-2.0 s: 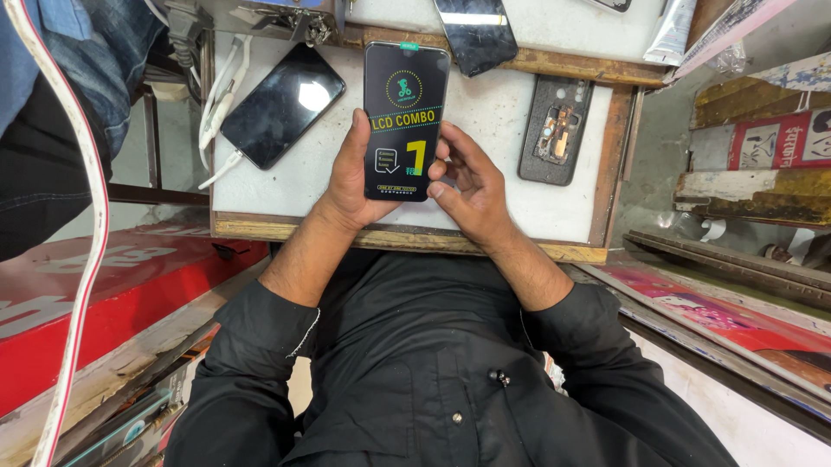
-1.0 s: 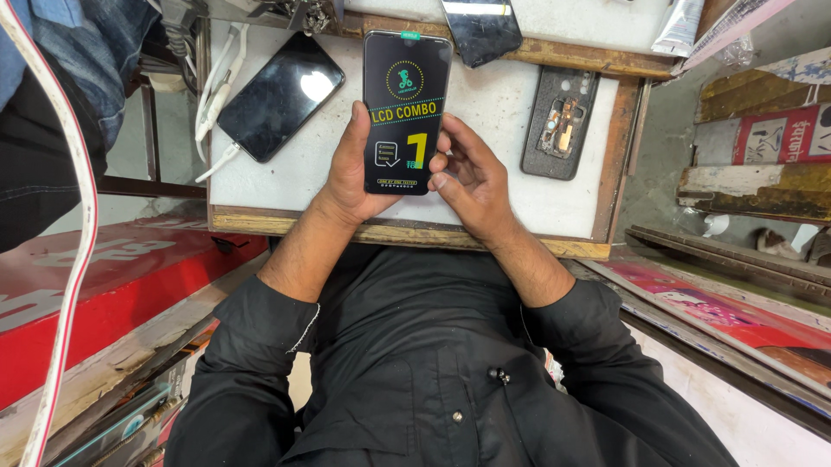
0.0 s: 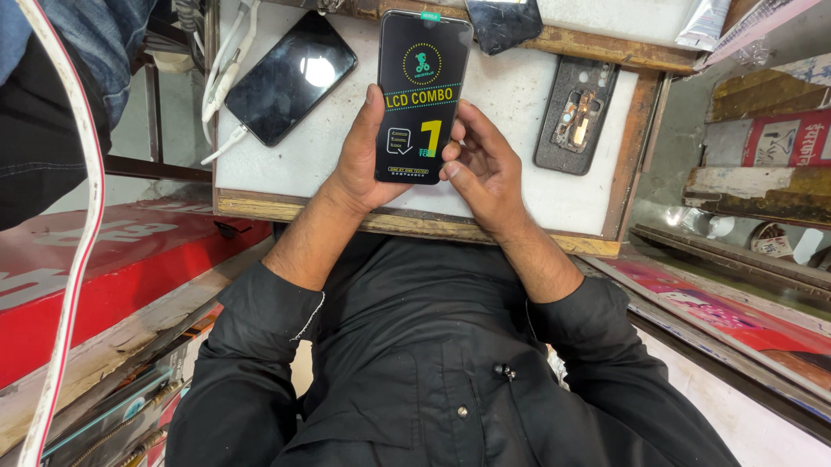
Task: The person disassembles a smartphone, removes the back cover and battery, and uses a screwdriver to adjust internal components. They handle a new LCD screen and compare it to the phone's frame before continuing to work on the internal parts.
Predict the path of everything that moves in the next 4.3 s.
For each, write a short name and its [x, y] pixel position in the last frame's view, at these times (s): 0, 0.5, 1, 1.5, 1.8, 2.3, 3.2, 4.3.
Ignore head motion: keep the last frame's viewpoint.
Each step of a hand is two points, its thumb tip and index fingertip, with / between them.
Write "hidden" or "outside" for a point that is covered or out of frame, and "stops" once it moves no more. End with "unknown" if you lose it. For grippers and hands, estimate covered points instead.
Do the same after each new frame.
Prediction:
opened smartphone with LCD COMBO screen: [421, 99] [420, 98] [426, 102] [329, 122] [262, 170] [272, 180] [356, 149] [451, 168]
left hand: [366, 86]/[447, 101] [366, 86]/[447, 99] [370, 90]/[451, 100] [272, 133]/[359, 109] [199, 198]/[294, 148] [205, 205]/[312, 164] [367, 210]/[361, 138] [388, 180]/[388, 168]
right hand: [449, 166]/[462, 105] [450, 167]/[463, 105] [457, 150]/[467, 95] [451, 159]/[470, 108] [347, 209]/[353, 145] [377, 236]/[367, 190] [423, 226]/[412, 178] [462, 183]/[454, 158]

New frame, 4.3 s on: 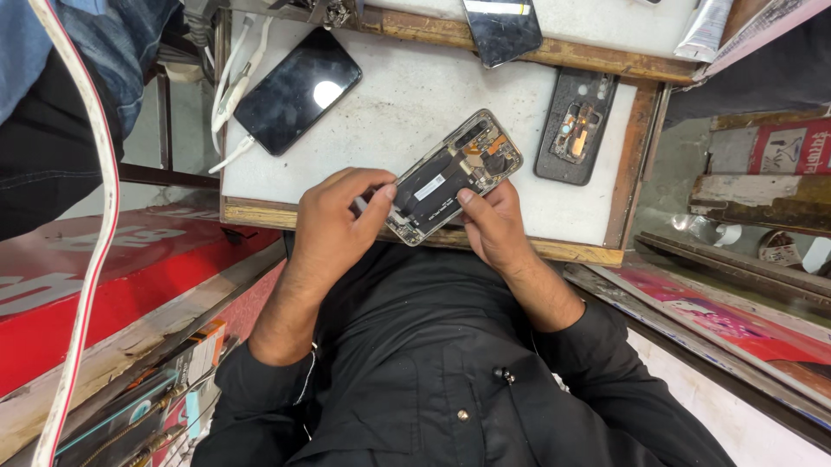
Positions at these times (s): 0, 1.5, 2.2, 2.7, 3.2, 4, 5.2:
opened smartphone with LCD COMBO screen: [453, 178] [457, 166] [457, 163] [454, 167] [473, 166] [432, 144] [450, 160]
piece of clear bubble wrap: hidden hidden hidden hidden hidden [428, 131] [438, 151]
left hand: [391, 190]/[391, 178] [371, 166]/[373, 155] [412, 208]/[402, 157] unknown
right hand: [464, 192]/[456, 168] [480, 179]/[474, 153] [476, 180]/[474, 153] [473, 178]/[467, 153] [493, 185]/[484, 158] [455, 157]/[447, 136] [577, 151]/[600, 122]

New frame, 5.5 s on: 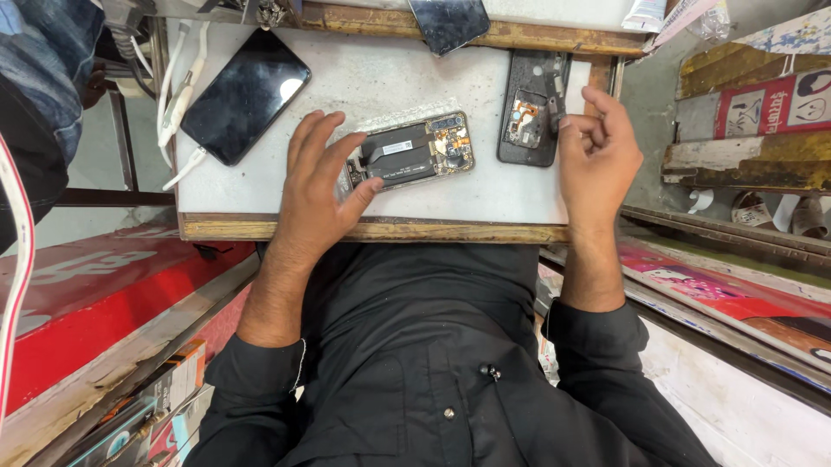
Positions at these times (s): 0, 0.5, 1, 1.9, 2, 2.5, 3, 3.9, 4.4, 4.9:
small black speaker module: [554, 112] [436, 157] [532, 119] [490, 133] [481, 142] [418, 187] [426, 200] [403, 233] [306, 180] [330, 150]
left hand: [378, 183]/[359, 138] [423, 160]/[417, 121] [521, 115]/[515, 85] [481, 137]/[478, 132] [473, 148]/[467, 142] [409, 195]/[411, 178] [411, 206]/[410, 196] [399, 246]/[395, 230] [314, 199]/[291, 161] [333, 154]/[320, 117]
right hand: [565, 121]/[584, 92] [467, 165]/[468, 135] [550, 125]/[543, 110] [511, 149]/[513, 128] [502, 151]/[500, 137] [450, 187]/[443, 179] [441, 207]/[445, 194] [411, 235]/[403, 219] [395, 210]/[381, 186] [401, 197]/[386, 174]

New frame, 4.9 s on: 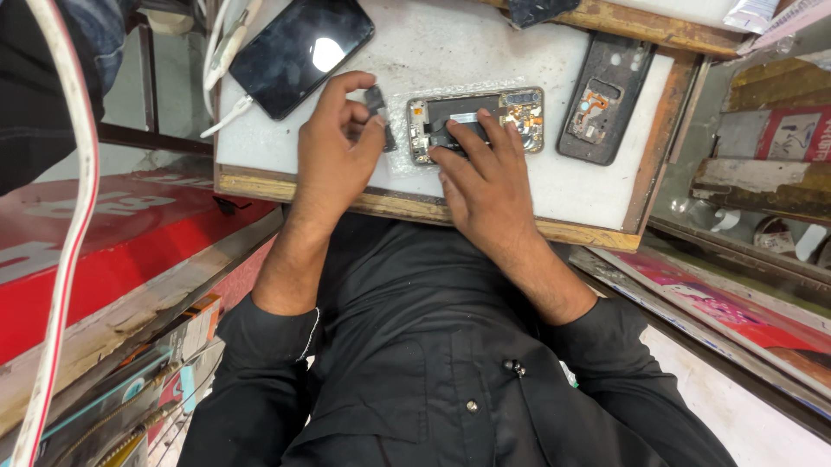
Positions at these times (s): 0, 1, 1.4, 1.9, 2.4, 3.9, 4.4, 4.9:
small black speaker module: [379, 117] [404, 122] [409, 114] [414, 115] [399, 104] [406, 137] [415, 134] [416, 134]
left hand: [382, 121]/[374, 80] [417, 154]/[415, 119] [416, 140]/[416, 120] [413, 133]/[414, 121] [406, 114]/[408, 69] [407, 130]/[411, 102] [417, 125]/[420, 101] [419, 125]/[421, 101]
right hand: [445, 177]/[434, 151] [439, 183]/[438, 143] [437, 183]/[432, 151] [434, 184]/[427, 157] [433, 188]/[424, 159] [430, 194]/[425, 162] [432, 195]/[432, 155] [435, 189]/[433, 152]

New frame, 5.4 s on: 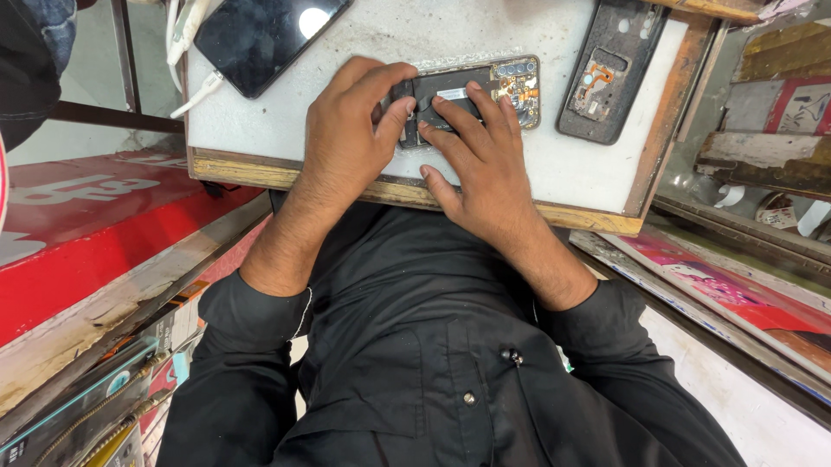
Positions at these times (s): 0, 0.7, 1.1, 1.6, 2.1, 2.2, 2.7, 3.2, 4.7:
small black speaker module: [406, 112] [405, 112] [407, 113] [404, 115] [403, 114] [404, 114] [403, 111] [405, 112] [392, 102]
left hand: [412, 104]/[409, 71] [410, 107]/[400, 72] [406, 111]/[397, 80] [404, 96]/[392, 81] [405, 85]/[389, 75] [406, 84]/[391, 71] [412, 140]/[405, 72] [413, 146]/[401, 74] [384, 140]/[384, 113]
right hand: [425, 171]/[424, 130] [425, 174]/[413, 149] [424, 177]/[413, 149] [423, 177]/[413, 144] [420, 176]/[413, 134] [420, 175]/[413, 132] [425, 172]/[426, 119] stops

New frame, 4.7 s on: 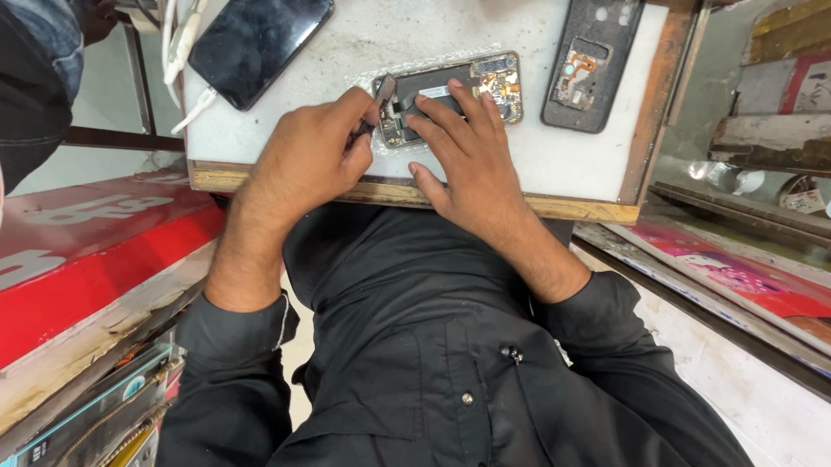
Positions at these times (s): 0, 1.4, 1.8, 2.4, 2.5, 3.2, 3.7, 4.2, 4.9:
small black speaker module: [375, 104] [400, 208] [353, 126] [384, 131] [382, 130] hidden hidden [338, 106] [343, 119]
left hand: [370, 141]/[368, 115] [391, 216]/[387, 200] [358, 145]/[352, 145] [386, 150]/[380, 150] [385, 149]/[380, 150] [393, 166]/[388, 148] [386, 173]/[386, 151] [344, 126]/[331, 106] [353, 142]/[339, 83]
right hand: [415, 169]/[411, 120] [406, 211]/[406, 193] [426, 146]/[417, 117] [419, 143]/[408, 123] [423, 139]/[410, 124] [422, 137]/[421, 106] [431, 166]/[421, 136] [423, 169]/[415, 138] [419, 169]/[414, 138]

